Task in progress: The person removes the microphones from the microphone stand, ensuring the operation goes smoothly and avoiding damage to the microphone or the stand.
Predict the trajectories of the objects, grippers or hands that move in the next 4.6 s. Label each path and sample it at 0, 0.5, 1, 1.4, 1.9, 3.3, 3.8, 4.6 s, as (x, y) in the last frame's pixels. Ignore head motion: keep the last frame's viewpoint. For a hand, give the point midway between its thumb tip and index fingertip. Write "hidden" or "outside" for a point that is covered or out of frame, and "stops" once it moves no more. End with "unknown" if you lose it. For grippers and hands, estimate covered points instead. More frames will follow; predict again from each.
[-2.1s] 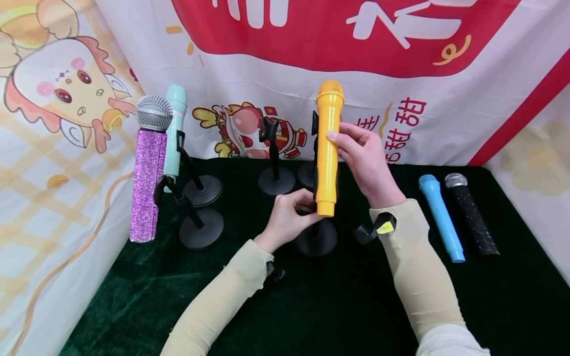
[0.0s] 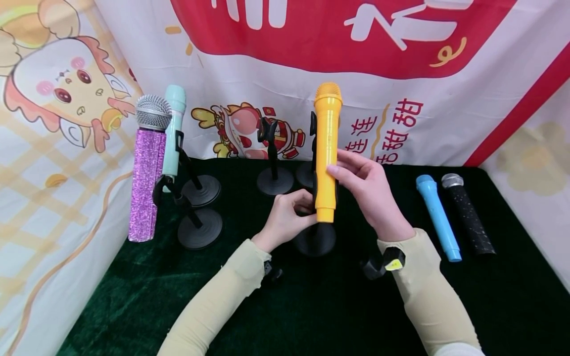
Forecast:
yellow microphone: (327, 152) (326, 152) (325, 151) (325, 150) (326, 149) (326, 144) (326, 142) (327, 136)
right hand: (326, 158) (324, 156) (323, 153) (323, 152) (323, 149) (325, 142) (325, 138) (326, 133)

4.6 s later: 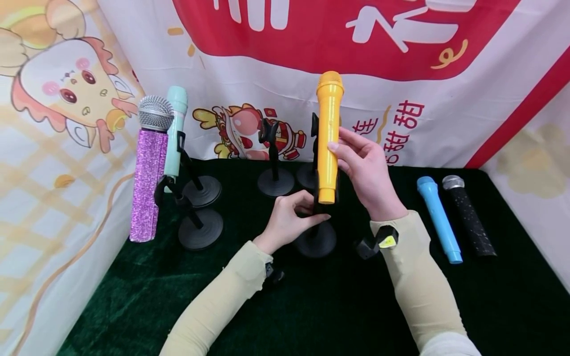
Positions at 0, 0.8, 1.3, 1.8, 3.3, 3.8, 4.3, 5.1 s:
yellow microphone: (329, 137) (330, 128) (335, 118) (368, 104) (399, 152) (403, 176) (410, 192) (412, 213)
right hand: (328, 134) (329, 126) (333, 118) (362, 108) (394, 156) (403, 179) (409, 194) (410, 211)

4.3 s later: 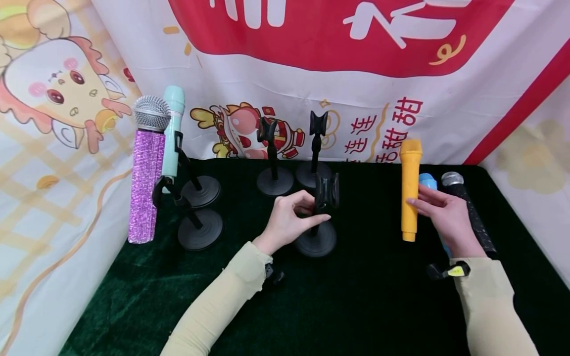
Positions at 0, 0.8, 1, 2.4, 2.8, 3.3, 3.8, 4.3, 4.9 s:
yellow microphone: (411, 190) (412, 210) (413, 212) (417, 218) stops
right hand: (408, 191) (409, 208) (409, 210) (418, 206) (412, 189) (377, 179) (336, 184) (320, 186) (319, 187)

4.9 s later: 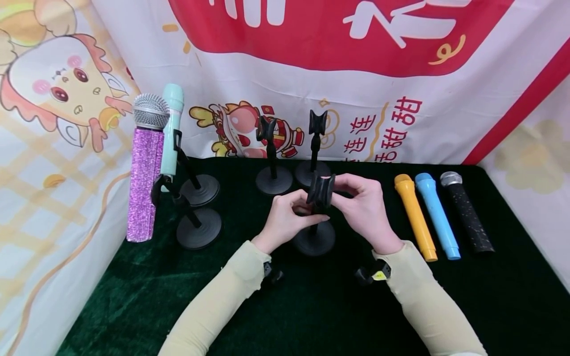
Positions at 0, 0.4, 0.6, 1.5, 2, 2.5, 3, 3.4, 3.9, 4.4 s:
left hand: (317, 209) (317, 209) (317, 209) (316, 210) (314, 211) (312, 212) (301, 209) (266, 197) (228, 195) (200, 205)
right hand: (318, 187) (318, 188) (317, 190) (316, 195) (315, 197) stops

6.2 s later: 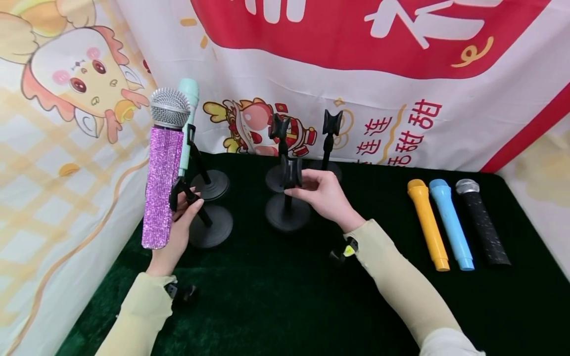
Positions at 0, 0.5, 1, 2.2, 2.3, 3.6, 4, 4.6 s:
black microphone stand: (289, 195) (252, 184) (244, 183) stops
purple glitter microphone: (162, 169) (167, 170) (190, 175) (305, 169) (314, 166) (340, 160) stops
black microphone stand: (199, 210) (203, 213) (223, 219) (309, 215) (316, 212) (329, 210) stops
left hand: (193, 193) (198, 196) (220, 202) (307, 197) (313, 194) (327, 191) stops
right hand: (283, 186) (246, 176) (239, 172) (324, 168) (329, 167) (350, 155) (343, 156) (338, 152)

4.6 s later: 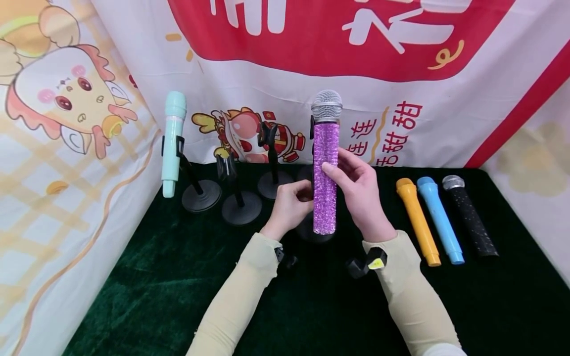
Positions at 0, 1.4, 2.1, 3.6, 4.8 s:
purple glitter microphone: (326, 162) (327, 148) (326, 151) (326, 150) (327, 143)
right hand: (322, 155) (322, 140) (323, 146) (321, 159) (321, 151)

